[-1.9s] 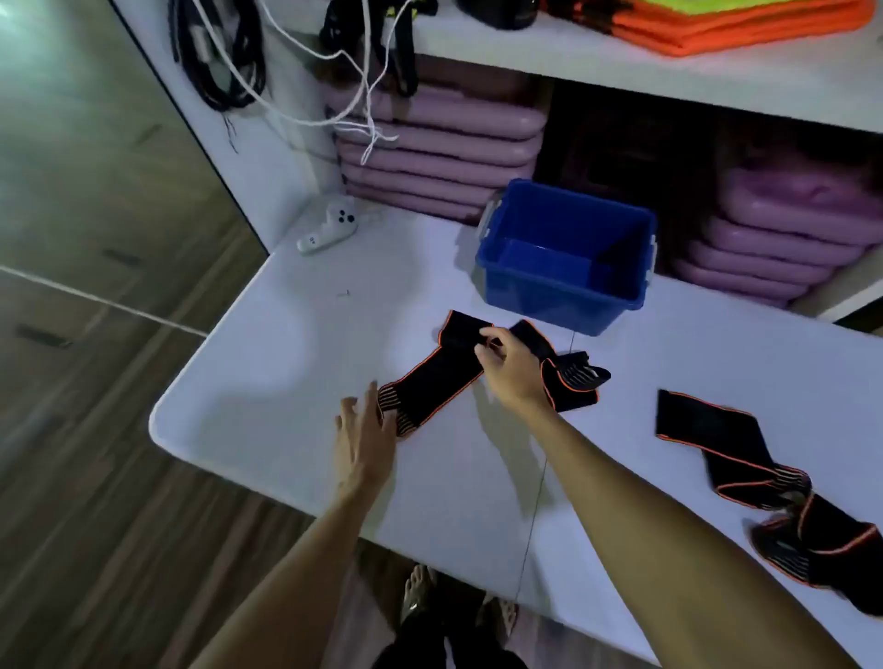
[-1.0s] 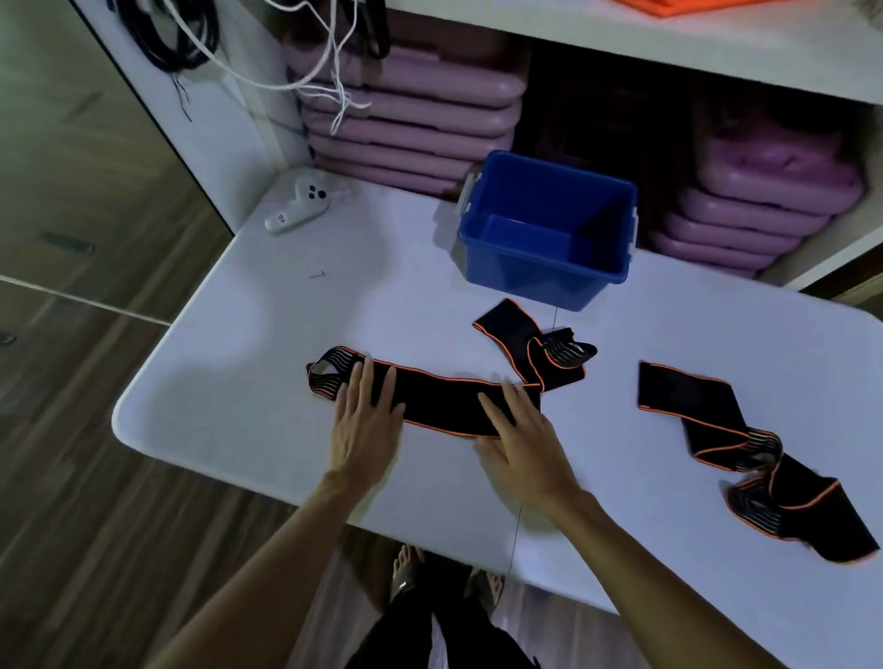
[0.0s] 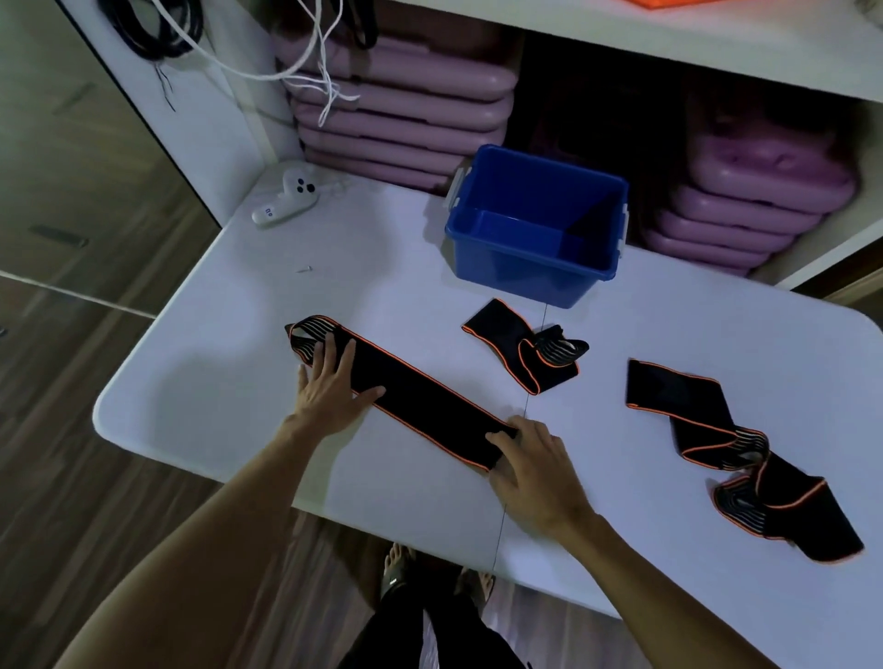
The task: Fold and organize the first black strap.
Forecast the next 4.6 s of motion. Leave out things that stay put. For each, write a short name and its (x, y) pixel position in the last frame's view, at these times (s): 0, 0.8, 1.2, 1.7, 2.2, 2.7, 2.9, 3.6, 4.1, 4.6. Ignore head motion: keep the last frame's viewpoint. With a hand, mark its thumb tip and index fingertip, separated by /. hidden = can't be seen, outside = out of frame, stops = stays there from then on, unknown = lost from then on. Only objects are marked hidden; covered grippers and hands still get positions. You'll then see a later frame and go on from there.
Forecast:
black strap with orange trim: (524, 349) (555, 352) (525, 332) (467, 348) (439, 342) (412, 339) (392, 362) (386, 371) (410, 381) (417, 383)
left hand: (382, 387)/(350, 338) (542, 368)/(546, 321) (567, 350)/(577, 322) (408, 345)/(386, 330) (347, 323)/(358, 311) (319, 340)/(291, 318) (298, 331)/(284, 314) (278, 315)/(280, 317) (383, 364)/(370, 327) (381, 360)/(360, 329)
right hand: (492, 472)/(492, 440) (596, 396)/(608, 362) (595, 414)/(612, 382) (482, 406)/(520, 339) (484, 390)/(488, 351) (454, 365)/(455, 311) (430, 406)/(432, 363) (449, 445)/(456, 400) (458, 451)/(468, 405) (459, 458)/(471, 413)

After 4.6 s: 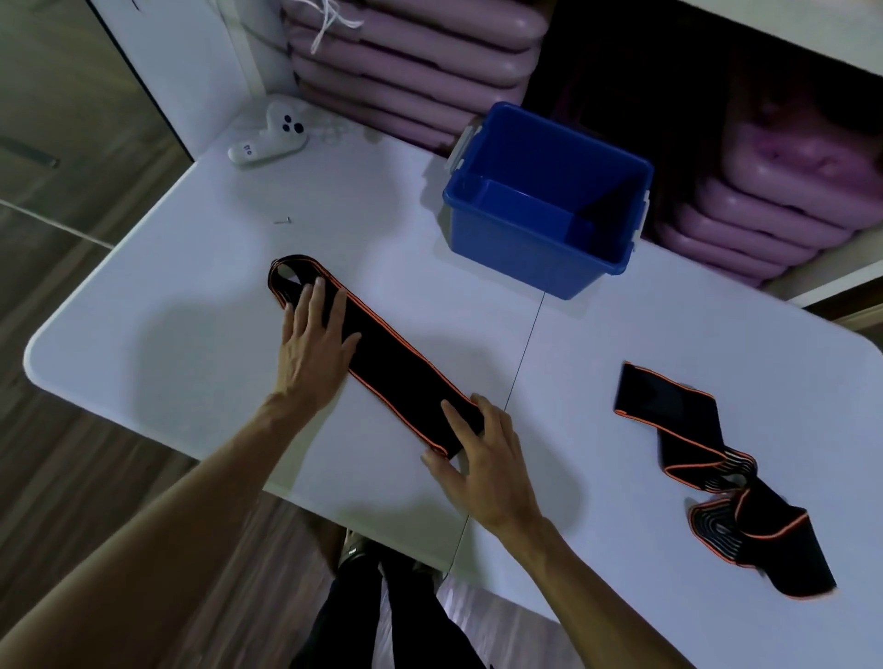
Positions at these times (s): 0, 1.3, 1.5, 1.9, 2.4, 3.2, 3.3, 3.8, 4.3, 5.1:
black strap with orange trim: (389, 364) (360, 356) (358, 351) (359, 347) (361, 346) (367, 353) (367, 352) (370, 349) (366, 345) (401, 324)
left hand: (356, 332)/(336, 296) (354, 413)/(347, 415) (347, 389)/(338, 396) (344, 374)/(333, 380) (361, 399)/(355, 368) (345, 373)/(342, 357) (344, 368)/(340, 357) (346, 353)/(324, 335) (346, 392)/(353, 354) (373, 340)/(381, 302)
right hand: (427, 449)/(447, 401) (383, 385)/(389, 371) (372, 372)/(381, 351) (391, 389)/(384, 349) (395, 398)/(372, 352) (382, 374)/(379, 364) (381, 367)/(387, 359) (382, 365)/(381, 335) (386, 385)/(384, 360) (411, 351)/(415, 305)

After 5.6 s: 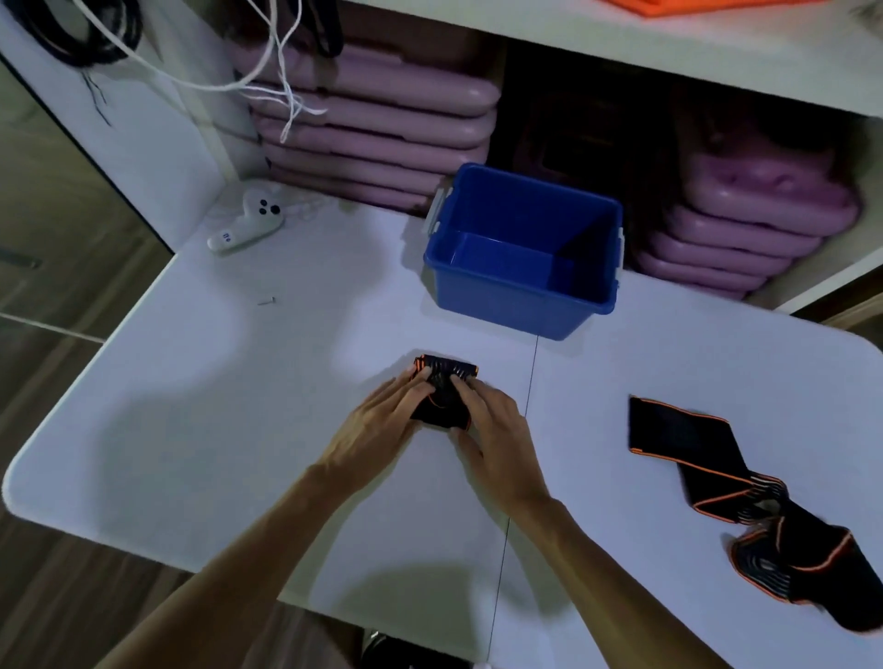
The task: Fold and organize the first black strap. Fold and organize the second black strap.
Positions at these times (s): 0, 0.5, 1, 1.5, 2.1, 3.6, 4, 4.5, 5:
black strap with orange trim: (443, 390) (456, 336) stops
black strap with orange trim: (704, 455) (704, 455) (704, 455) (710, 449) (656, 462) (608, 469) stops
black strap with orange trim: (810, 563) (810, 563) (810, 563) (810, 563) (810, 563) (665, 568) (603, 551) (617, 544) (617, 559)
left hand: (414, 416)/(428, 385) (439, 350)/(454, 324) (459, 393)/(459, 354) (618, 482)/(653, 445) (550, 496)/(553, 464) (744, 567)/(712, 536) (620, 510)/(650, 499) (613, 610)/(645, 569) (655, 571)/(699, 528)
right hand: (462, 426)/(459, 377) (472, 366)/(474, 319) (491, 387)/(518, 344) (727, 535)/(756, 496) (733, 502)/(753, 492) (680, 609)/(672, 612) (745, 586)/(709, 516) (700, 563)/(699, 541) (699, 578)/(700, 566)

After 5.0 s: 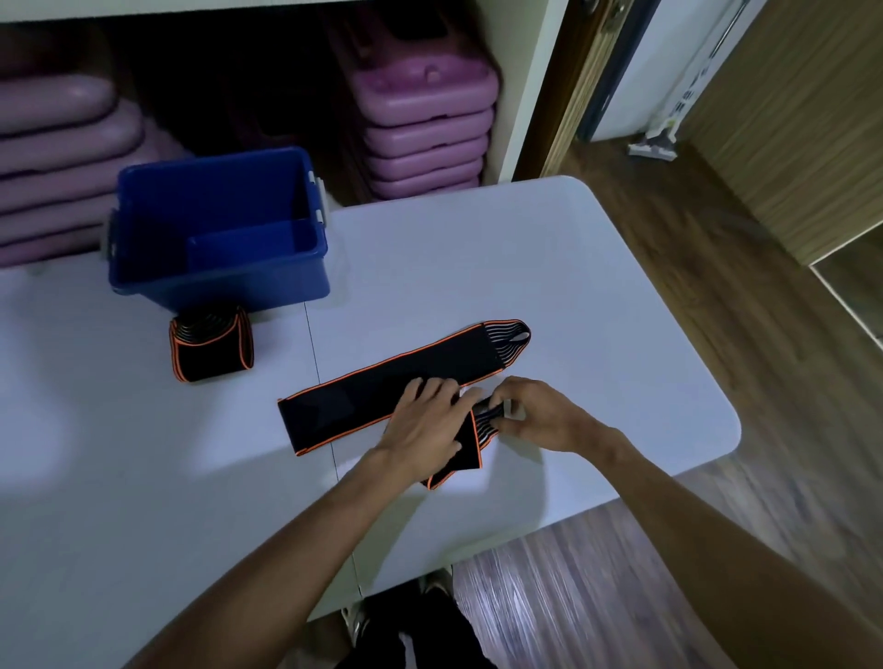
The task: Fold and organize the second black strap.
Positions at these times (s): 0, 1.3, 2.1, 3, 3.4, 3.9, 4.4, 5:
black strap with orange trim: (462, 444) (396, 394) (404, 390) (390, 389) (396, 383) (395, 397) (399, 401) (403, 376)
left hand: (459, 440)/(475, 389) (295, 422)/(267, 442) (326, 461)/(307, 404) (364, 505)/(328, 450) (365, 507)/(328, 448) (359, 542)/(346, 470) (343, 518)/(363, 482) (371, 425)/(375, 410)
right hand: (494, 424)/(491, 415) (528, 321)/(524, 342) (522, 321)/(520, 308) (451, 288)/(465, 273) (464, 279)/(458, 265) (419, 410)/(416, 374) (374, 523)/(385, 461) (410, 437)/(408, 429)

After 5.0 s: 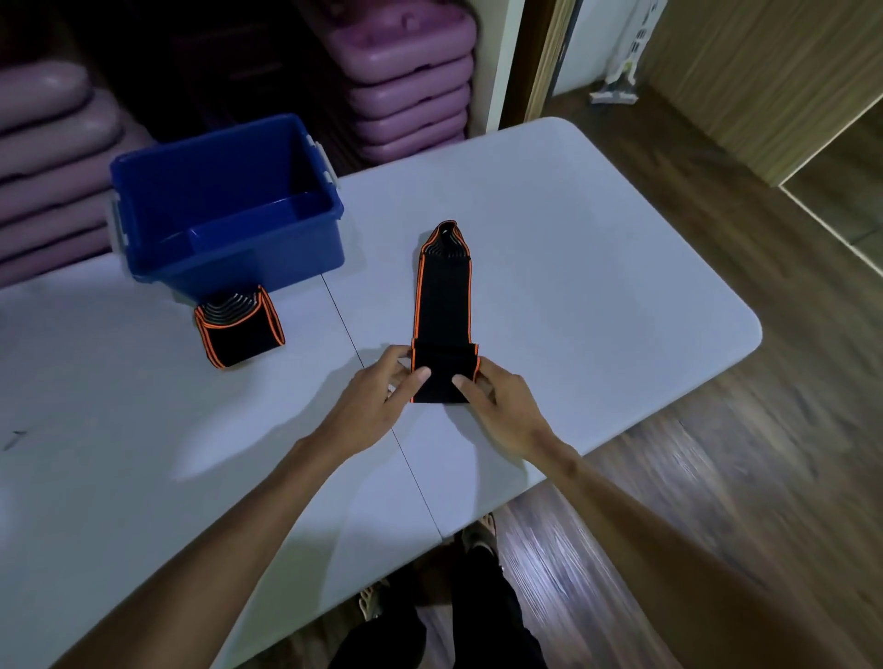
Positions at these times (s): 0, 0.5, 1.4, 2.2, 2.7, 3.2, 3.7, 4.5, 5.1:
black strap with orange trim: (444, 320) (445, 321) (451, 326) (444, 340) (447, 346) (447, 347) (450, 323) (438, 348) (433, 346)
left hand: (424, 370)/(422, 358) (423, 359)/(405, 372) (427, 405)/(437, 343) (430, 347)/(417, 325) (442, 372)/(433, 320) (453, 406)/(441, 342) (434, 315)/(430, 344) (420, 391)/(425, 359) (419, 386)/(418, 334)
right hand: (461, 377)/(456, 373) (458, 361)/(477, 373) (456, 420)/(462, 346) (462, 343)/(465, 311) (473, 351)/(460, 330) (471, 397)/(460, 337) (460, 318)/(460, 324) (462, 372)/(444, 321) (461, 360)/(434, 323)

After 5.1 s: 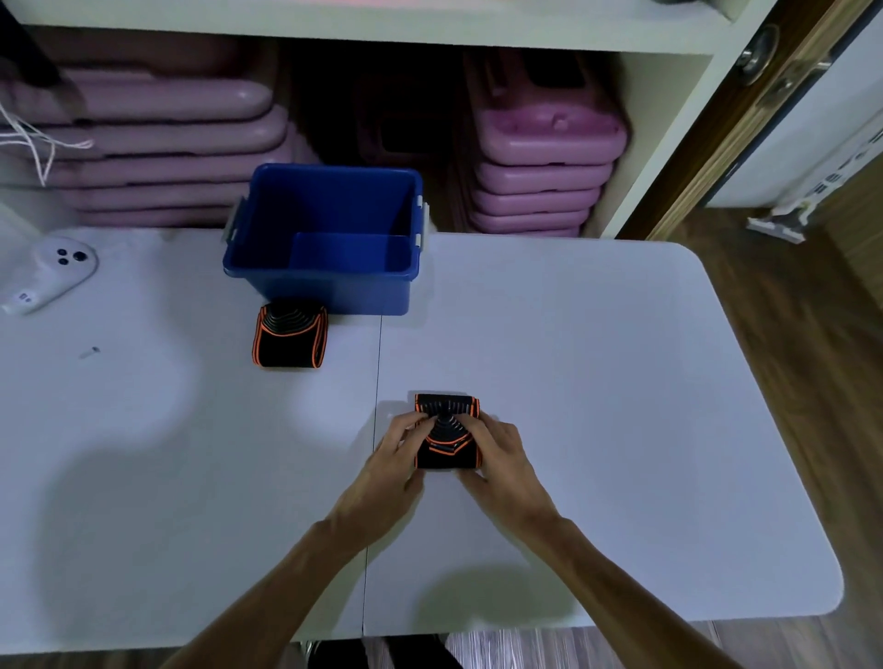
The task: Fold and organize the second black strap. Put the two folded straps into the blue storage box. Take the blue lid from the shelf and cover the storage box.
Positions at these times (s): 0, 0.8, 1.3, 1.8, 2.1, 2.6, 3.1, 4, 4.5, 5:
black strap with orange trim: (290, 335) (290, 335) (290, 335) (290, 335) (290, 335) (290, 335) (288, 313) (350, 234) (333, 216) (302, 175)
black strap with orange trim: (447, 432) (315, 232) (303, 225) (313, 250) (298, 233) (304, 238) stops
left hand: (413, 468)/(434, 417) (279, 278)/(279, 210) (260, 201)/(275, 178) (243, 222)/(254, 196) (236, 217)/(239, 190) (265, 370)/(259, 297) (278, 346)/(271, 297) (259, 224)/(254, 191) (257, 223)/(258, 195) outside
right hand: (466, 461)/(454, 413) (322, 263)/(319, 209) (311, 239)/(311, 210) (313, 262)/(324, 234) (290, 231)/(310, 214) (280, 370)/(301, 294) (309, 344)/(286, 291) (367, 264)/(362, 225) (343, 234)/(365, 179) (364, 8)/outside

